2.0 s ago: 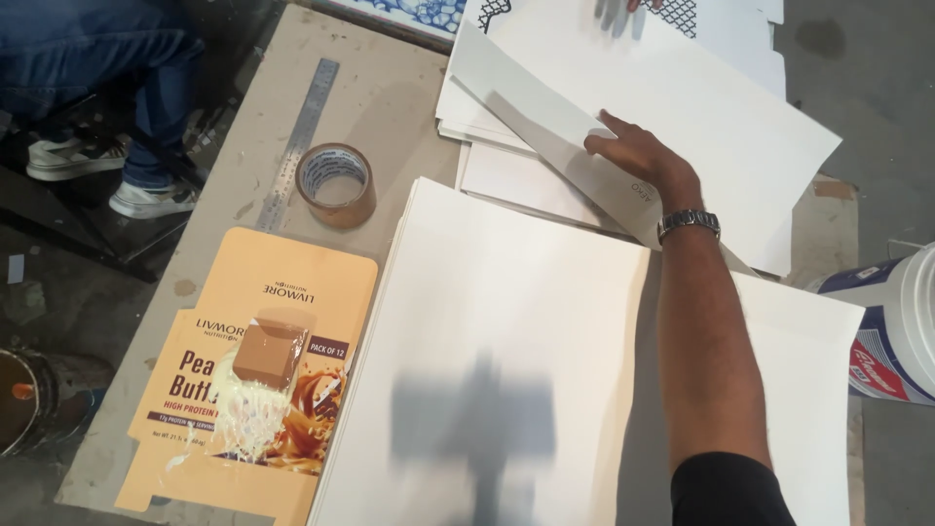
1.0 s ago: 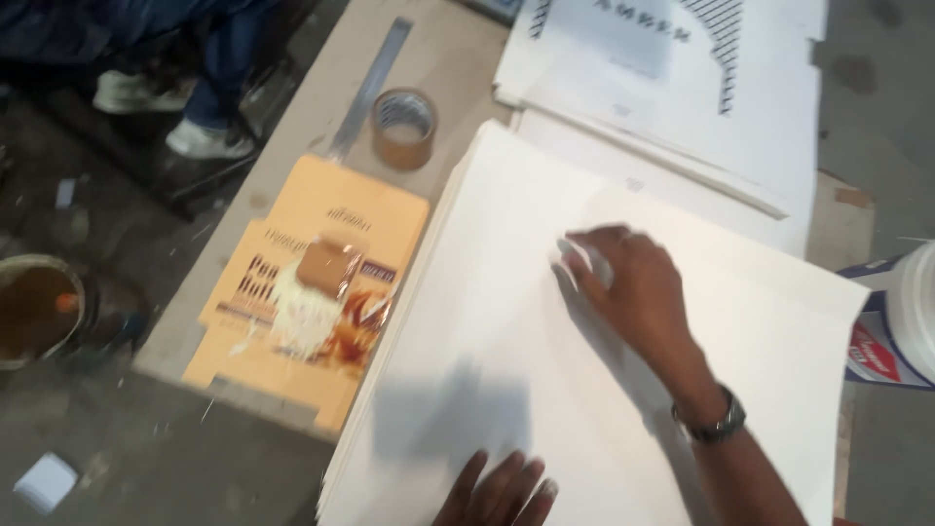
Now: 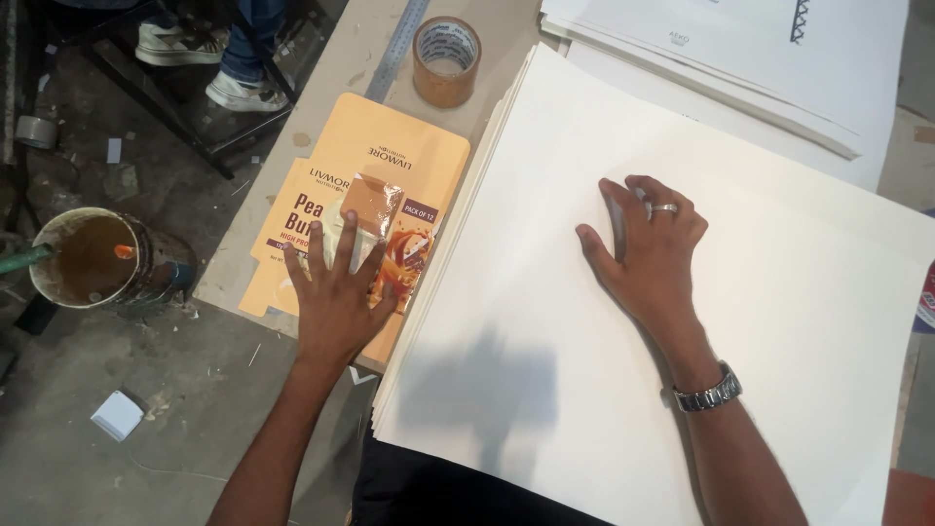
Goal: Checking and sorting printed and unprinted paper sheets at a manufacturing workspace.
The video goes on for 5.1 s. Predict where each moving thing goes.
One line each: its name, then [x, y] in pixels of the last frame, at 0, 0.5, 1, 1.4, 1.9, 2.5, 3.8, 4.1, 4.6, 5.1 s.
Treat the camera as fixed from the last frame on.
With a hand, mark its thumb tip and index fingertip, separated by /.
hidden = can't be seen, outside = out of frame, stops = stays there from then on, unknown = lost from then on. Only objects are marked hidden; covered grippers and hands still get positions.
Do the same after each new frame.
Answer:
left hand: [393, 287]/[379, 247] [372, 297]/[367, 275] [367, 250]/[395, 214] [517, 101]/[512, 48] [526, 64]/[535, 42] [503, 61]/[522, 45] [466, 186]/[491, 176] [428, 290]/[452, 284] [382, 419]/[401, 429] [389, 439]/[407, 428]

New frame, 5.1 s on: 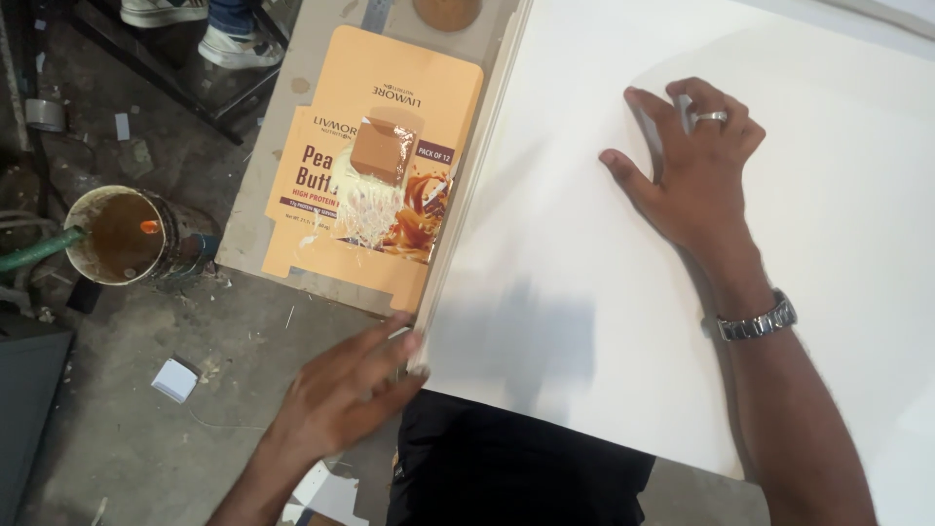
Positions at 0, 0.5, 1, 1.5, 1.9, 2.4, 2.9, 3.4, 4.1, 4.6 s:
left hand: [406, 386]/[422, 375] [369, 236]/[353, 194] [369, 219]/[377, 192] outside outside [478, 102]/[501, 88] [417, 320]/[437, 315] [391, 350]/[425, 335] [437, 206]/[469, 184] outside

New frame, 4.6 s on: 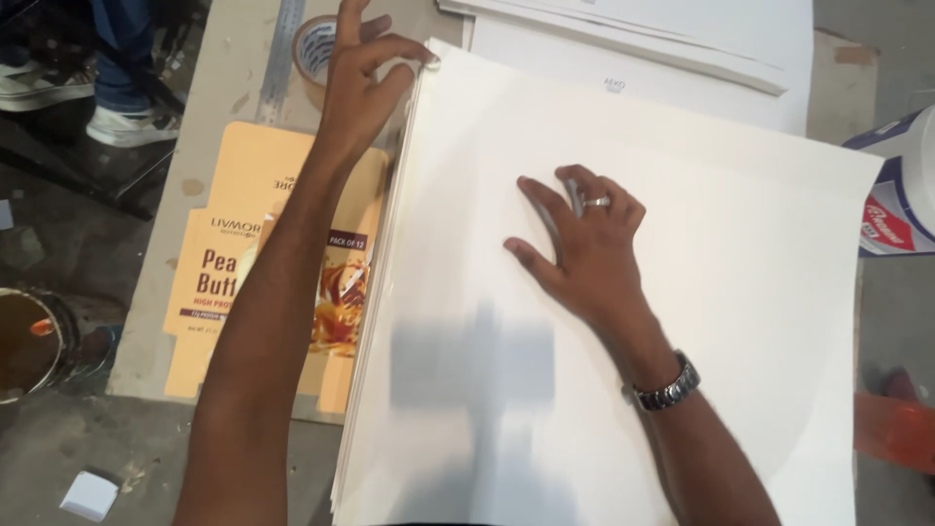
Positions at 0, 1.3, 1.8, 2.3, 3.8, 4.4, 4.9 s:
large white sheet with AMBER print on one side: [614, 314] [614, 314] [605, 320] [601, 327] [610, 323] outside outside
left hand: [404, 74]/[427, 59] outside/[272, 523] outside/[509, 428] outside/[513, 427] [511, 488]/[555, 437] [535, 466]/[557, 384] [515, 446]/[502, 407]
right hand: [510, 247]/[526, 188] [520, 285]/[534, 210] outside/[555, 438] outside/[556, 441] outside/[577, 439] [638, 35]/[622, 8] [592, 45]/[578, 21]

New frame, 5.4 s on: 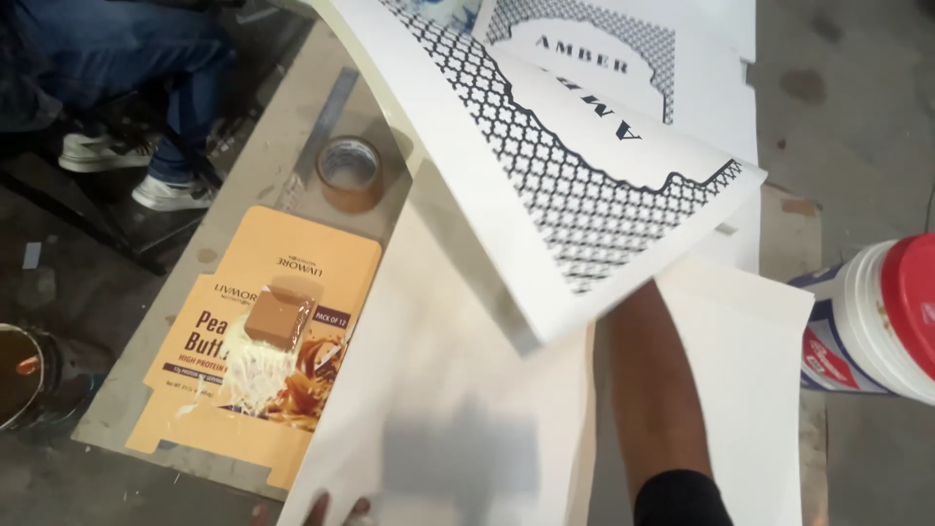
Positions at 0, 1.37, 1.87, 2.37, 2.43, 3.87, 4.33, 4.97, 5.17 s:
large white sheet with AMBER print on one side: [548, 168] [513, 42] [487, 1] hidden hidden hidden hidden hidden hidden
large white paper sheet: [541, 416] [541, 416] [541, 416] [554, 395] [545, 401] [581, 382] [606, 371] stops
right hand: [522, 138]/[540, 109] [552, 133]/[587, 86] [565, 115]/[585, 100] [509, 210]/[508, 193] [505, 213]/[506, 196] [490, 233]/[514, 202] [492, 236]/[517, 206] stops

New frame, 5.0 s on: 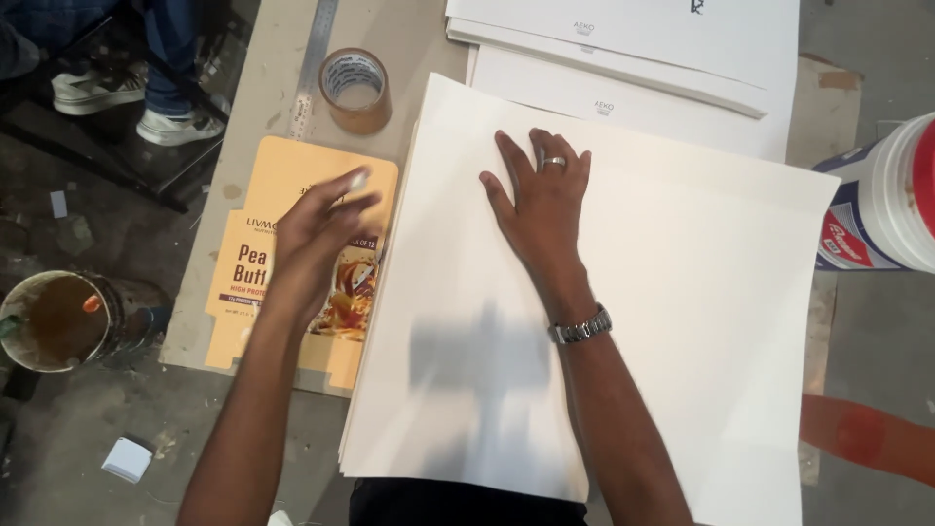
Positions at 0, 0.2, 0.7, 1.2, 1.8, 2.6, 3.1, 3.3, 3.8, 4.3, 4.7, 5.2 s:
left hand: [356, 216]/[359, 179] [410, 197]/[401, 158] [417, 183]/[400, 139] [428, 111]/[432, 81] [423, 102]/[429, 98] [407, 158]/[424, 145] [373, 314]/[393, 307] [363, 388]/[380, 379] [332, 481]/[349, 488] [346, 480]/[348, 480] [330, 453]/[355, 457] [402, 117]/[443, 85]
right hand: [483, 180]/[500, 138] [483, 178]/[503, 138] [481, 177]/[502, 136] [483, 181]/[496, 138] [486, 187]/[496, 155] [492, 185]/[496, 160] [495, 187]/[498, 167] stops

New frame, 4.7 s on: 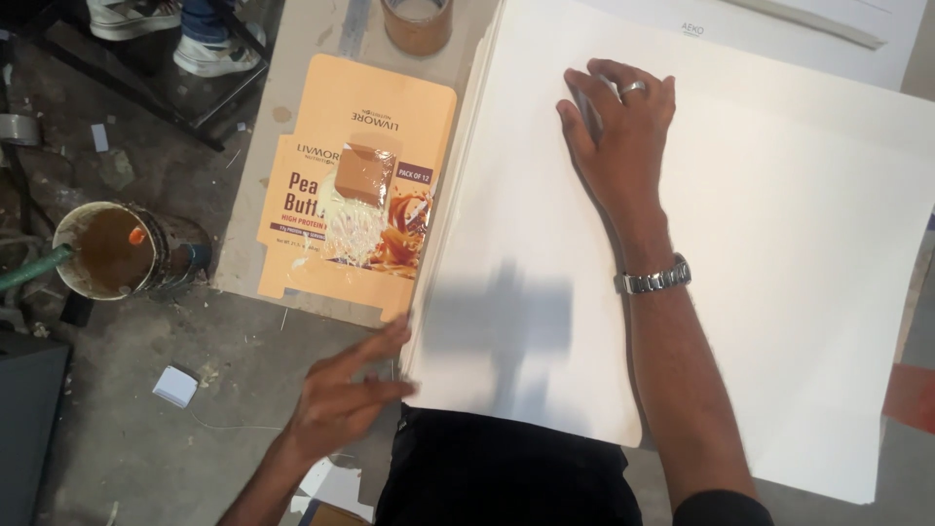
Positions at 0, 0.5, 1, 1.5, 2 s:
left hand: [387, 379]/[413, 384] [458, 26]/outside [457, 25]/[508, 18] [437, 251]/[456, 239] [390, 405]/[419, 411]

